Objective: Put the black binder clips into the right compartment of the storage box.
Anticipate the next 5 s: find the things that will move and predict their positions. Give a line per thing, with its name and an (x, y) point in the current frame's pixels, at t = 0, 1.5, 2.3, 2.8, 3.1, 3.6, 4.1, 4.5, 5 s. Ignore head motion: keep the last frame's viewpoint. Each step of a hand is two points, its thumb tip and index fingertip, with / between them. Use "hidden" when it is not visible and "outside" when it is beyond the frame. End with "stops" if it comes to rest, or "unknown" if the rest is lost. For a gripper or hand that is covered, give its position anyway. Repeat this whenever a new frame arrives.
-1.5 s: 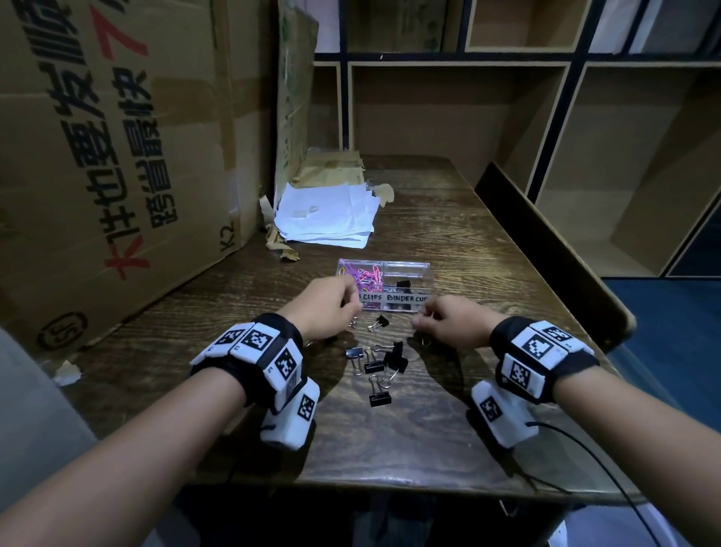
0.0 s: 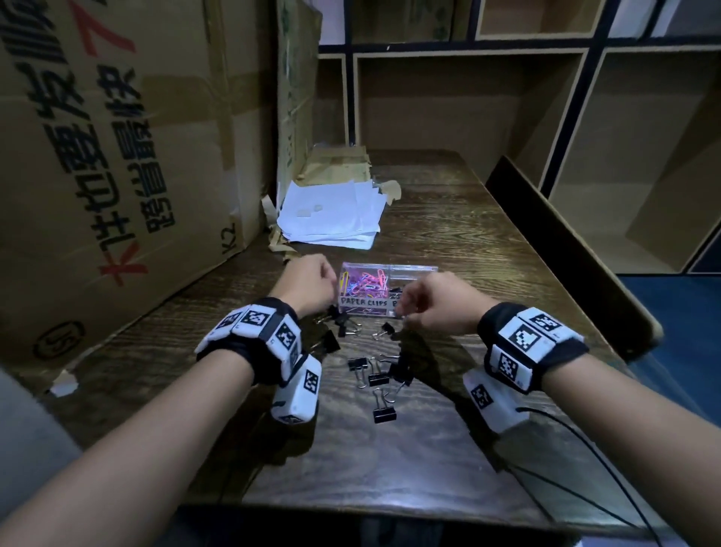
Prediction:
black binder clip: (400, 374) (400, 374) (400, 374) (400, 374) (400, 374) (400, 374) (389, 368) (395, 362) (406, 351)
black binder clip: (403, 360) (403, 360) (388, 360) hidden hidden hidden hidden hidden hidden
black binder clip: (341, 329) (341, 329) (341, 329) (341, 329) (341, 329) (341, 329) (341, 329) (345, 326) (358, 328)
left hand: (322, 282)/(334, 283) (325, 326)/(323, 321) (363, 330)/(339, 334) (381, 294)/(364, 308) (414, 256)/(409, 271) (406, 243)/(410, 251) (338, 318)/(328, 325) (349, 323)/(338, 327) (347, 337)/(338, 336)
right hand: (407, 319)/(399, 318) (399, 333)/(395, 339) (385, 362)/(400, 357) (416, 266)/(421, 273) (438, 244)/(429, 250) (430, 242)/(417, 245) (380, 374)/(386, 352) (389, 374)/(393, 357) (403, 368)/(401, 352)

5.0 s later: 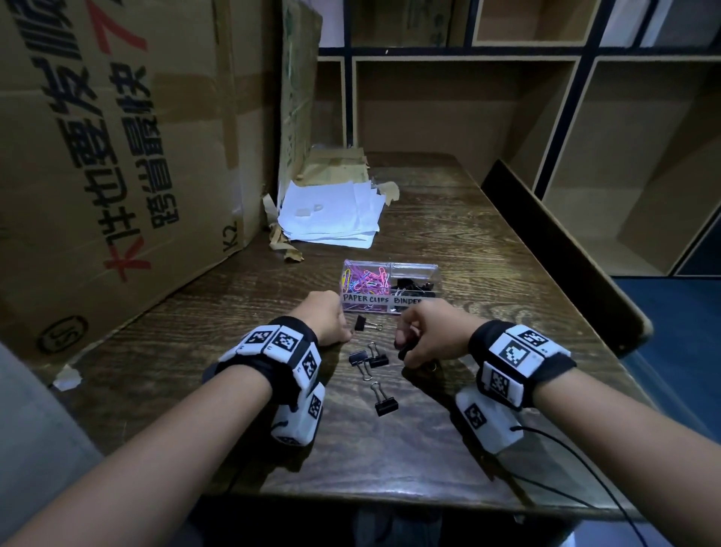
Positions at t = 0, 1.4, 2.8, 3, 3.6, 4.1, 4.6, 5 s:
black binder clip: (386, 405) (386, 405) (382, 373) (382, 367) (370, 363) (421, 274) hidden hidden
black binder clip: (358, 359) hidden (406, 293) hidden hidden hidden hidden hidden
left hand: (349, 332)/(341, 331) (418, 262)/(408, 257) (388, 386)/(365, 381) (380, 371)/(372, 363) (363, 365)/(357, 354) (353, 367)/(347, 357) (411, 281)/(410, 277) (386, 273)/(384, 264)
right hand: (405, 362)/(403, 346) (418, 308)/(428, 315) (408, 307)/(398, 299) (395, 335)/(394, 327) (382, 368)/(383, 351) (414, 283)/(414, 265) (433, 309)/(421, 260) (403, 297)/(401, 274)

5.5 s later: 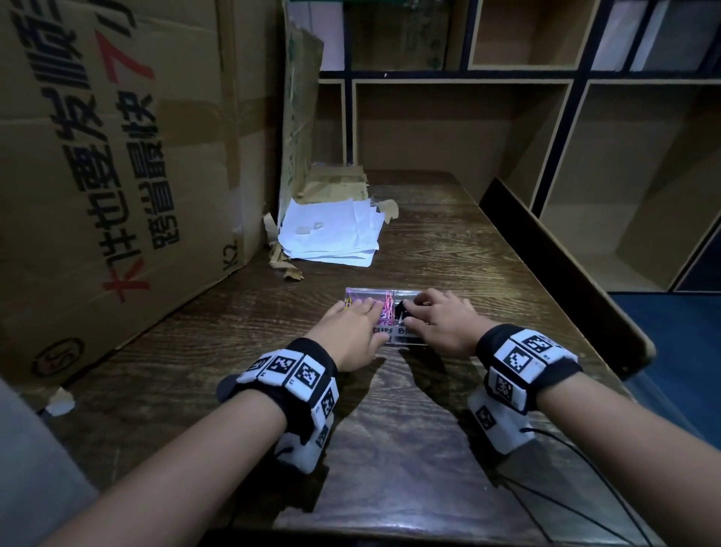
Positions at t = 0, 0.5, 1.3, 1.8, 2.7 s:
left hand: (387, 330)/(381, 299) (386, 324)/(368, 303) (393, 338)/(381, 283) (380, 331)/(378, 292) (379, 329)/(378, 288)
right hand: (405, 315)/(401, 301) (399, 313)/(411, 282) (392, 310)/(392, 279) (392, 315)/(391, 281) (396, 317)/(398, 280)

